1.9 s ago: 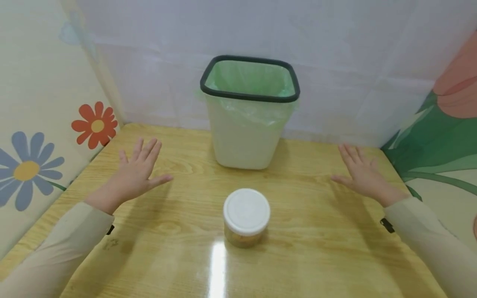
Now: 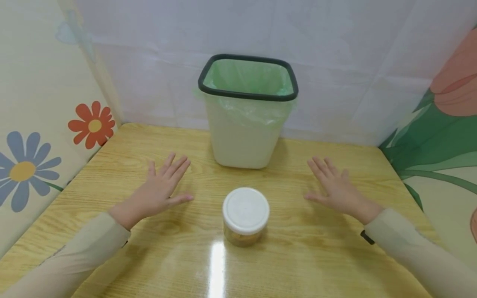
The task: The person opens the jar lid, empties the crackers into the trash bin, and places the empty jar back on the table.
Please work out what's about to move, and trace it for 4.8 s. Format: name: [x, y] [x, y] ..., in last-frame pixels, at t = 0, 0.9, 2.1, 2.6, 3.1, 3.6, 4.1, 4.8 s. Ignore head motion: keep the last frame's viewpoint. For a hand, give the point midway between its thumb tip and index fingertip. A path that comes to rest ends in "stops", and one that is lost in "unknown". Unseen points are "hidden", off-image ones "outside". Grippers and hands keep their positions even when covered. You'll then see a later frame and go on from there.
white round jar lid: [245, 209] [245, 209] [245, 209] [245, 209] [245, 209] [246, 210] [248, 202] [249, 196]
clear plastic cracker jar: [244, 225] [244, 225] [244, 225] [244, 225] [245, 225] [245, 224] [246, 217] [248, 211]
right hand: [299, 177] [278, 195] [253, 210] [251, 210] [249, 210] [249, 210] [248, 203] [244, 202]

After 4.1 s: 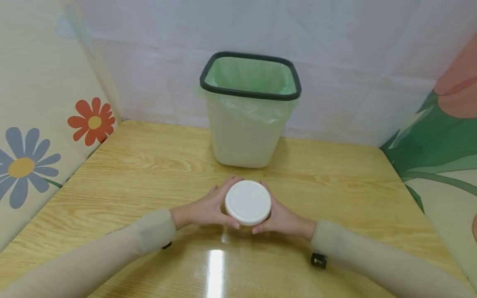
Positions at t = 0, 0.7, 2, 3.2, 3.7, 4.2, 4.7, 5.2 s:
left hand: [235, 200] [236, 196] [231, 189] [237, 192] stops

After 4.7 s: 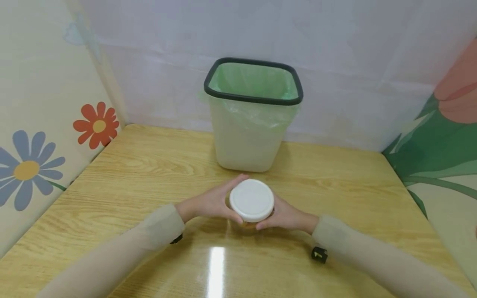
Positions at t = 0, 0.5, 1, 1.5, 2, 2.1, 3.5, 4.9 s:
left hand: [238, 197] [238, 197] [238, 197] [238, 198] [238, 198] [237, 197] [237, 186] [241, 196]

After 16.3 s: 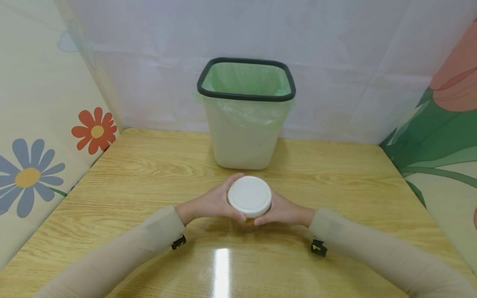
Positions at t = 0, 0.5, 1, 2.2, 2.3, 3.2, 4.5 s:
white round jar lid: [250, 196] [246, 191] [231, 186] [214, 182] [212, 182] [203, 187] [199, 191]
left hand: [236, 194] [233, 190] [218, 186] [201, 182] [200, 182] [190, 188] [187, 190]

